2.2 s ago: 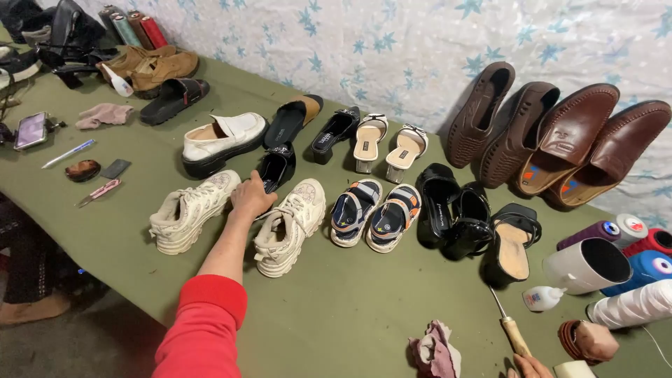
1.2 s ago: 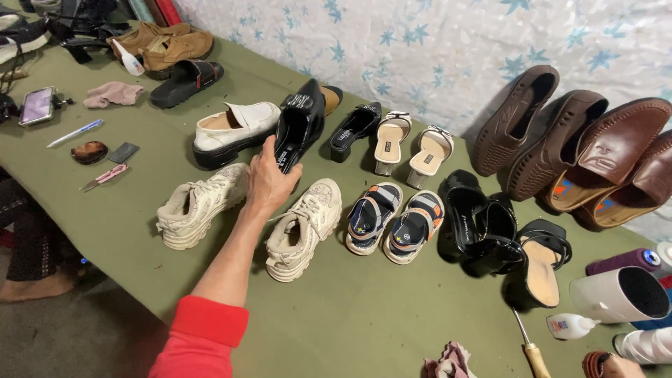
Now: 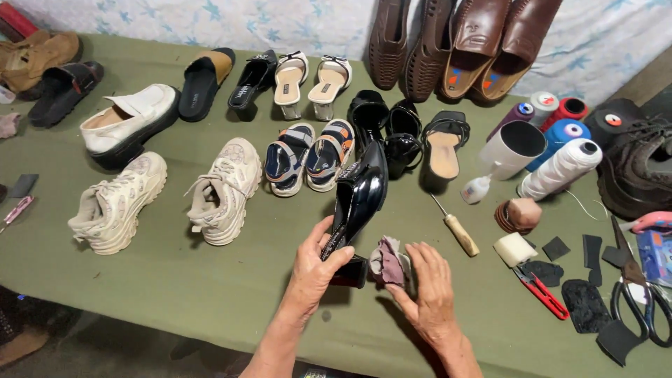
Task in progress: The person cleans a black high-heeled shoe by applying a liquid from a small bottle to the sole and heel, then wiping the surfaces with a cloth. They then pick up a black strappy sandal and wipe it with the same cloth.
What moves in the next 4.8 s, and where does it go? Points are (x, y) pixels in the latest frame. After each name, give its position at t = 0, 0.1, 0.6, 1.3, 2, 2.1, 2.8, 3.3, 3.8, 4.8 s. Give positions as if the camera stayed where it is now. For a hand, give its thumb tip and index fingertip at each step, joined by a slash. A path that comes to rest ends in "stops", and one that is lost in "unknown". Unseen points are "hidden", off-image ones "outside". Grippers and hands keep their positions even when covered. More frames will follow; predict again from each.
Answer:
black patent pointed high-heeled mule: (357, 208) (359, 208) (375, 218) (388, 236) (365, 229) (367, 233) (401, 263) (402, 268) (396, 255) (379, 247)
crumpled mauve cloth: (387, 262) (386, 263) (429, 267) (455, 250) (404, 264) (429, 259) (469, 243) (472, 241) (472, 258) (432, 270)
left hand: (351, 249)/(336, 215) (353, 251)/(338, 216) (364, 263)/(354, 227) (382, 289)/(359, 244) (357, 281)/(336, 234) (355, 287)/(335, 238) (374, 310)/(367, 258) (370, 313)/(367, 263) (377, 306)/(370, 262) (364, 297)/(353, 252)
right hand: (390, 284)/(410, 248) (375, 285)/(395, 242) (436, 267)/(433, 250) (452, 252)/(459, 234) (414, 267)/(411, 245) (432, 258)/(434, 241) (461, 241)/(471, 219) (471, 234)/(474, 220) (469, 254)/(479, 241) (427, 268)/(434, 249)

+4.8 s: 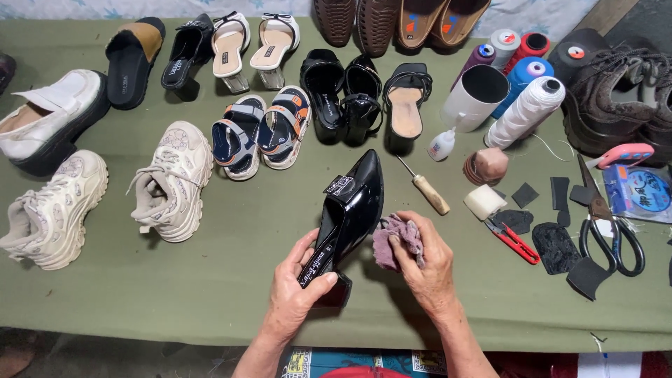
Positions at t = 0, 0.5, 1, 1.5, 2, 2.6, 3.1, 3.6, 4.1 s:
black patent pointed high-heeled mule: (344, 223) (323, 205) (317, 195) (321, 200) (325, 211) (357, 228) stops
crumpled mauve cloth: (396, 242) (380, 237) (386, 251) stops
small white squeeze bottle: (441, 145) (441, 145) (441, 145) (442, 142) (436, 184) (444, 208) stops
left hand: (333, 277)/(320, 231) (319, 262)/(299, 219) (321, 242)/(301, 210) (319, 252)/(300, 216) (320, 265)/(302, 225) (344, 292)/(326, 235) stops
right hand: (395, 237)/(401, 217) (368, 248)/(381, 218) (440, 191)/(460, 170) (434, 148)/(453, 137) (426, 191)/(441, 181) (429, 217)/(437, 196) (433, 210)/(441, 190) (433, 214)/(439, 195) (429, 216)/(438, 195)

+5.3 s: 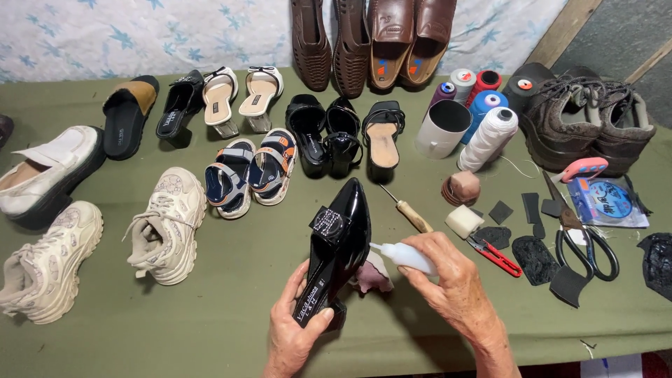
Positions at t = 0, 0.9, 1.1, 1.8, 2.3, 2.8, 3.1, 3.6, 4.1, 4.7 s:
black patent pointed high-heeled mule: (336, 250) (315, 234) (306, 231) (294, 236) (294, 236) (315, 244) (319, 248) (329, 253) (324, 250) (317, 247)
small white squeeze bottle: (405, 256) (438, 255) (451, 256) (459, 255) (473, 254) (457, 253) (429, 261) (404, 263) (391, 263) (393, 271)
left hand: (331, 311)/(311, 262) (300, 288)/(283, 238) (285, 271)/(277, 220) (288, 227)/(298, 228) (288, 208)/(299, 223) (311, 241)/(308, 273) (317, 259)/(298, 280) (331, 272)/(310, 293) (329, 273)/(322, 286) (319, 266)/(302, 287)
right hand: (406, 264)/(403, 247) (430, 270)/(436, 249) (445, 265)/(445, 249) (455, 262)/(454, 245) (469, 261)/(469, 244) (456, 266)/(454, 243) (428, 278)/(427, 250) (408, 277)/(402, 251) (395, 274)/(387, 250) (398, 283)/(391, 258)

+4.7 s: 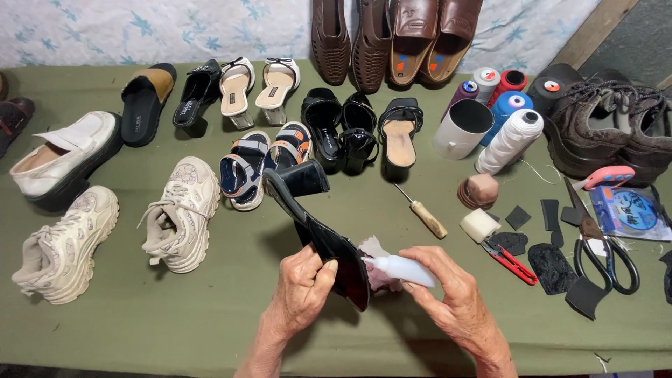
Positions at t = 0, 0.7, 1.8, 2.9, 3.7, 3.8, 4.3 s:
black patent pointed high-heeled mule: (328, 242) (322, 241) (319, 237) (340, 249) (354, 260) (355, 260) (364, 273)
small white squeeze bottle: (404, 270) (406, 278) (412, 284) (427, 279) (420, 279) (420, 279) (422, 270)
left hand: (329, 261)/(312, 281) (324, 257)/(312, 277) (318, 248)/(309, 269) (340, 265)/(323, 283) (353, 281)/(347, 293) (354, 282)/(349, 296) (361, 292)/(353, 306)
right hand: (408, 282)/(403, 257) (411, 290)/(405, 268) (415, 297)/(409, 274) (429, 296)/(423, 271) (422, 293)/(416, 269) (422, 293)/(416, 268) (423, 286)/(418, 260)

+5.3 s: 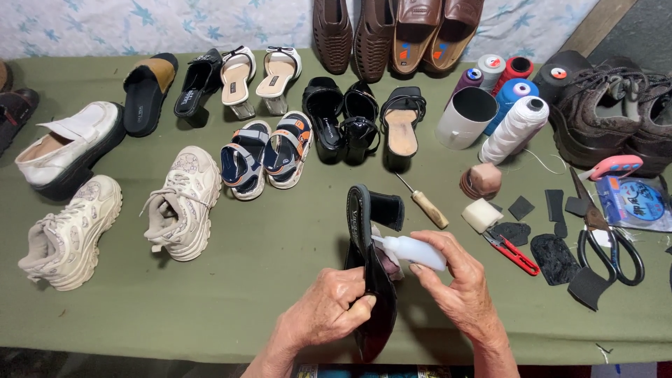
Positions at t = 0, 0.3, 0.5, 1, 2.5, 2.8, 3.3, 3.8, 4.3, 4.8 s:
black patent pointed high-heeled mule: (373, 271) (369, 269) (368, 267) (369, 268) (376, 280) (377, 281) (378, 282) (379, 283) (380, 285) (363, 273)
small white squeeze bottle: (414, 251) (413, 258) (414, 261) (415, 262) (422, 247) (425, 243) (426, 245) (429, 241) (433, 234) (450, 223)
left hand: (367, 295)/(358, 302) (361, 291)/(358, 297) (360, 289)/(369, 291) (361, 290)/(365, 292) (371, 300)/(355, 307) (372, 302)/(357, 308) (373, 303)/(359, 308) (374, 305)/(357, 310) (376, 308)/(356, 314) (357, 293)/(338, 300)
right hand: (415, 266)/(413, 240) (415, 271)/(411, 247) (416, 274)/(411, 251) (418, 276)/(412, 251) (423, 262)/(422, 235) (425, 259)/(425, 232) (425, 259)/(425, 232) (428, 255)/(431, 228) (432, 248)/(435, 221) (447, 236)/(452, 212)

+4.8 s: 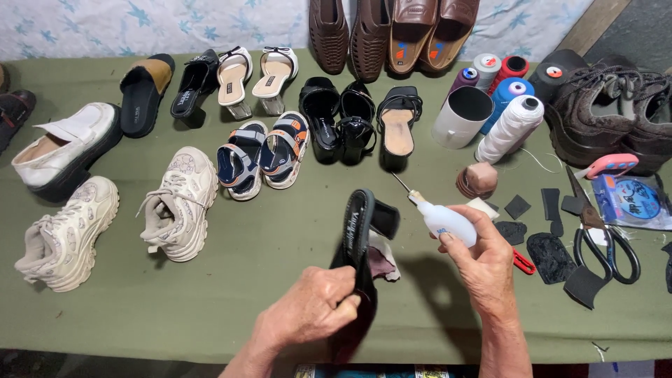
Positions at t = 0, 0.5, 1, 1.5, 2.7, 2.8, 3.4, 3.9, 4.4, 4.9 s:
black patent pointed high-heeled mule: (359, 273) (313, 209) (302, 205) (316, 245) (326, 229) (325, 229) (326, 232) (327, 234) (327, 238) (324, 242)
small white squeeze bottle: (446, 223) (449, 228) (449, 230) (435, 232) (415, 248) (412, 249) (425, 246) (439, 247) (433, 250) (432, 254)
left hand: (353, 294)/(335, 301) (304, 234)/(290, 239) (324, 218)/(310, 220) (326, 236)/(296, 244) (330, 239)/(301, 253) (330, 240)/(302, 254) (330, 244)/(302, 258) (325, 247)/(307, 258) (324, 253)/(302, 264) (317, 260)/(296, 269)
right hand: (443, 236)/(448, 212) (446, 239)/(452, 215) (445, 241)/(451, 218) (433, 247)/(440, 223) (414, 262)/(419, 238) (412, 263)/(417, 239) (424, 261)/(429, 237) (438, 261)/(444, 236) (434, 266)/(437, 239) (434, 270)/(435, 244)

